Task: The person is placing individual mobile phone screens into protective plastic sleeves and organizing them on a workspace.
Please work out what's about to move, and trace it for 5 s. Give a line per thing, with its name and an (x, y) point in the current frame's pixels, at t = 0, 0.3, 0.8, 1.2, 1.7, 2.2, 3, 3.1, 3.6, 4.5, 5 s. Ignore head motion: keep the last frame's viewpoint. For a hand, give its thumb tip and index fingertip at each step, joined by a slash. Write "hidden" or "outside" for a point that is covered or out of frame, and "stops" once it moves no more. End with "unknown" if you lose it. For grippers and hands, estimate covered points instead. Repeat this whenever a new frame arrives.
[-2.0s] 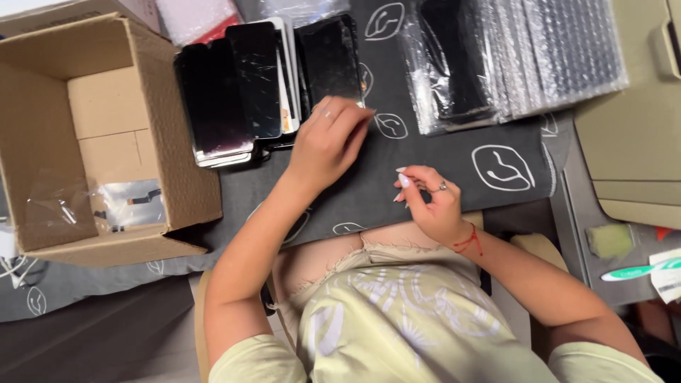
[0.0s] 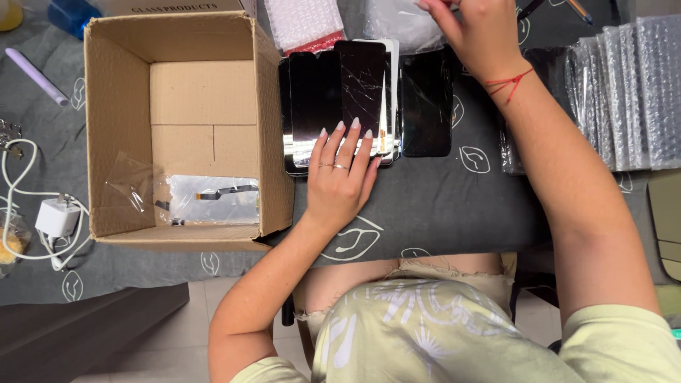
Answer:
clear plastic sleeve: hidden (409, 14) (426, 97) (414, 114) (373, 113) (348, 104) stops
left hand: (378, 156)/(370, 137) (378, 156)/(370, 137) (385, 162)/(370, 134) (406, 178)/(411, 171) (366, 173)/(369, 170) (376, 166)/(368, 148) (379, 170)/(379, 158) (377, 171)/(378, 163) (361, 166)/(367, 162) (336, 158)/(348, 143) (333, 159)/(349, 143)

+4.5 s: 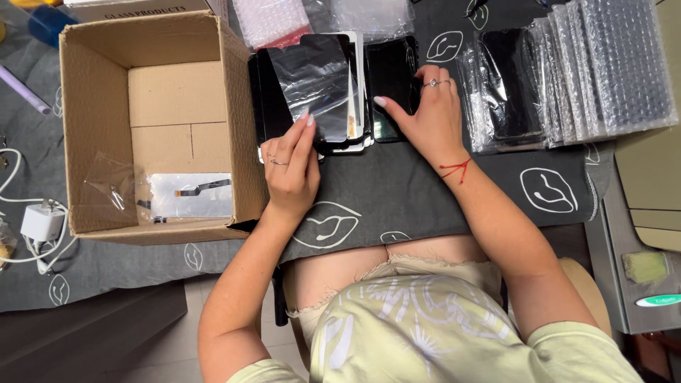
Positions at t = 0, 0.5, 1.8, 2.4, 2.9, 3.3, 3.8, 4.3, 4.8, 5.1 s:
black phone screen with orange flex cable: (392, 85) (398, 87) (399, 86) (399, 86) (398, 86) (399, 86) (406, 80) (422, 77) (399, 163) (387, 191)
left hand: (303, 139)/(312, 122) (301, 141)/(313, 123) (303, 143)/(320, 132) (307, 146)/(323, 133) (308, 146)/(322, 132) (309, 146)/(324, 132) (310, 147)/(323, 132) (308, 146)/(323, 135) (315, 147)/(323, 133) (319, 149)/(323, 132)
right hand: (381, 98)/(417, 78) (391, 98)/(422, 66) (403, 88)/(424, 55) (403, 89)/(422, 56) (403, 89)/(421, 57) (403, 90)/(422, 56) (411, 81)/(430, 57) (435, 80)/(440, 67) (415, 164)/(405, 126) (396, 185)/(383, 154)

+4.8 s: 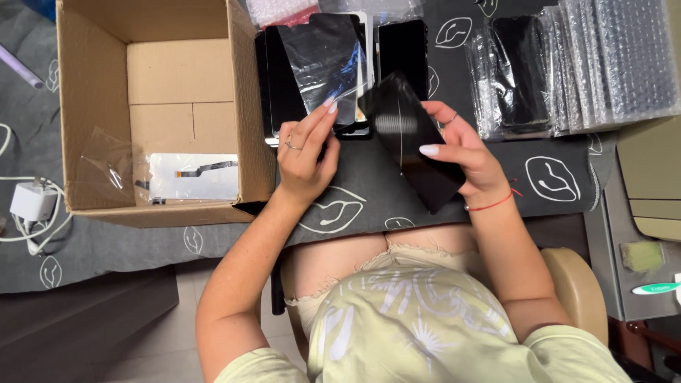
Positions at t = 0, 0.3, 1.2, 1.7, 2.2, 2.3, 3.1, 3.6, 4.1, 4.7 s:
black phone screen with orange flex cable: (413, 141) (400, 170) (426, 153) (391, 186) (386, 167) (384, 170) (401, 156) (413, 176) (432, 204) (424, 207)
clear plastic sleeve: (321, 62) (321, 67) (324, 71) (324, 72) (326, 67) (327, 70) (368, 91) (391, 137) (406, 222) (392, 223)
left hand: (327, 124)/(338, 108) (331, 127)/(338, 107) (331, 129)/(344, 115) (340, 133)/(342, 114) (328, 134)/(340, 114) (329, 137)/(344, 116) (367, 169)/(395, 153) (403, 224)/(417, 203) (400, 229)/(401, 217) (390, 212)/(389, 198)
right hand: (427, 145)/(418, 106) (407, 165)/(394, 134) (413, 168)/(417, 133) (400, 217)/(406, 207) (379, 191)/(385, 192) (372, 197)/(378, 199) (399, 174)/(393, 175) (409, 199)/(409, 191) (431, 203)/(432, 186) (441, 197)/(441, 184)

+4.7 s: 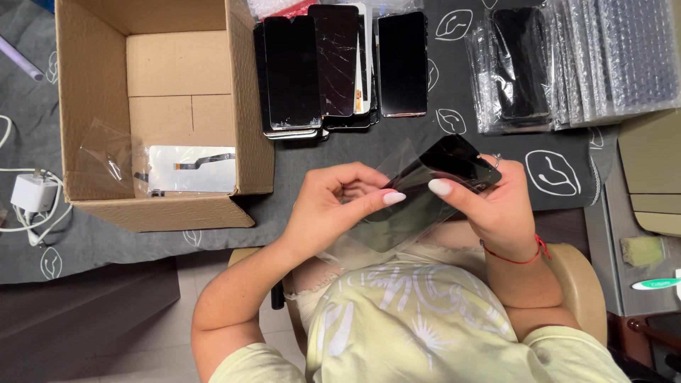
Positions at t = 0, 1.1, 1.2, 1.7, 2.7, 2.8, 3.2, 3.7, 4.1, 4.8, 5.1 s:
black phone screen with orange flex cable: (424, 194) (398, 198) (398, 198) (393, 197) (390, 184) (401, 179) (458, 139) (445, 167) (444, 163) stops
clear plastic sleeve: (392, 211) (393, 196) (393, 196) (393, 188) (412, 138) (432, 125) (459, 129) (439, 170) (440, 164) stops
left hand: (390, 199)/(389, 185) (388, 190)/(394, 185) (389, 190)/(396, 185) (384, 183)/(391, 178) (390, 173)/(393, 166) (399, 168)/(403, 158) (436, 146)/(447, 140) (409, 215)/(414, 210) (406, 205)/(406, 202) (397, 188)/(393, 170) (402, 181)/(387, 148)
right hand: (441, 184)/(441, 171) (442, 185)/(428, 180) (442, 184)/(427, 179) (433, 178)/(420, 174) (433, 158)/(434, 157) (446, 156)/(447, 155) (488, 150)/(492, 148) (446, 221)/(445, 221) (444, 213)/(447, 214) (448, 191)/(455, 189) (447, 190)/(461, 181)

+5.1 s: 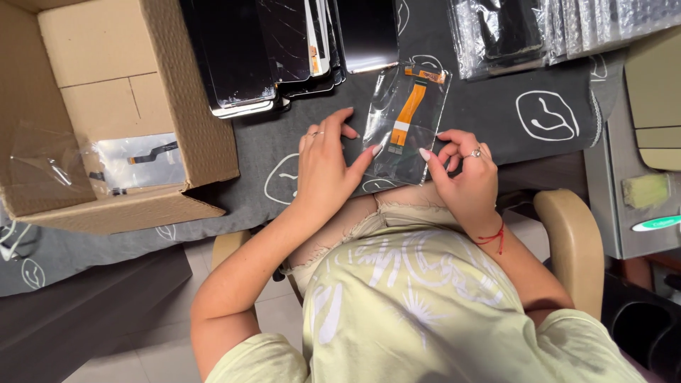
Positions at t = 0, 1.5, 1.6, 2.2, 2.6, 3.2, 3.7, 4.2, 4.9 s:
black phone screen with orange flex cable: (410, 124) (493, 83) (498, 67) outside outside outside stops
clear plastic sleeve: (406, 126) (498, 80) (505, 64) outside outside outside stops
left hand: (373, 149)/(351, 114) (496, 113)/(458, 90) (492, 110)/(452, 82) (492, 5)/outside outside (505, 6)/outside (406, 95)/(406, 82) (361, 99)/(360, 99) (372, 109)/(371, 108)
right hand: (425, 152)/(439, 141) (549, 119)/(556, 103) (564, 104)/(572, 89) (544, 40)/(568, 10) (578, 41)/(600, 22) (598, 53)/(599, 18) (553, 47)/(573, 3) outside outside

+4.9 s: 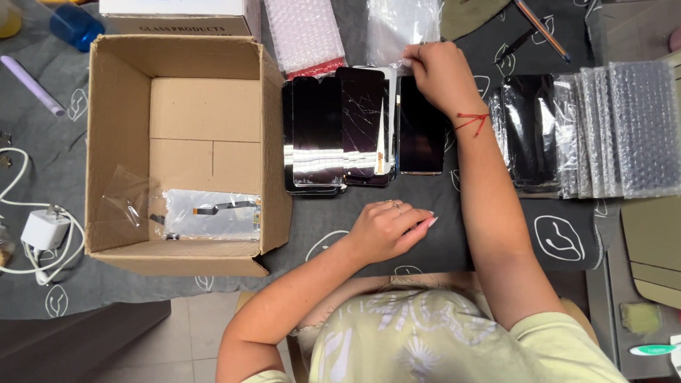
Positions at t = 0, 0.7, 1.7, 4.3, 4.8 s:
clear plastic sleeve: (403, 32) (406, 35) (403, 37) (534, 18) hidden
left hand: (429, 218)/(428, 216) (429, 219)/(427, 216) (430, 219)/(428, 216) (411, 22)/(412, 21) unknown
right hand: (413, 60)/(403, 58) (438, 19)/(430, 24) (407, 65)/(403, 43) outside unknown

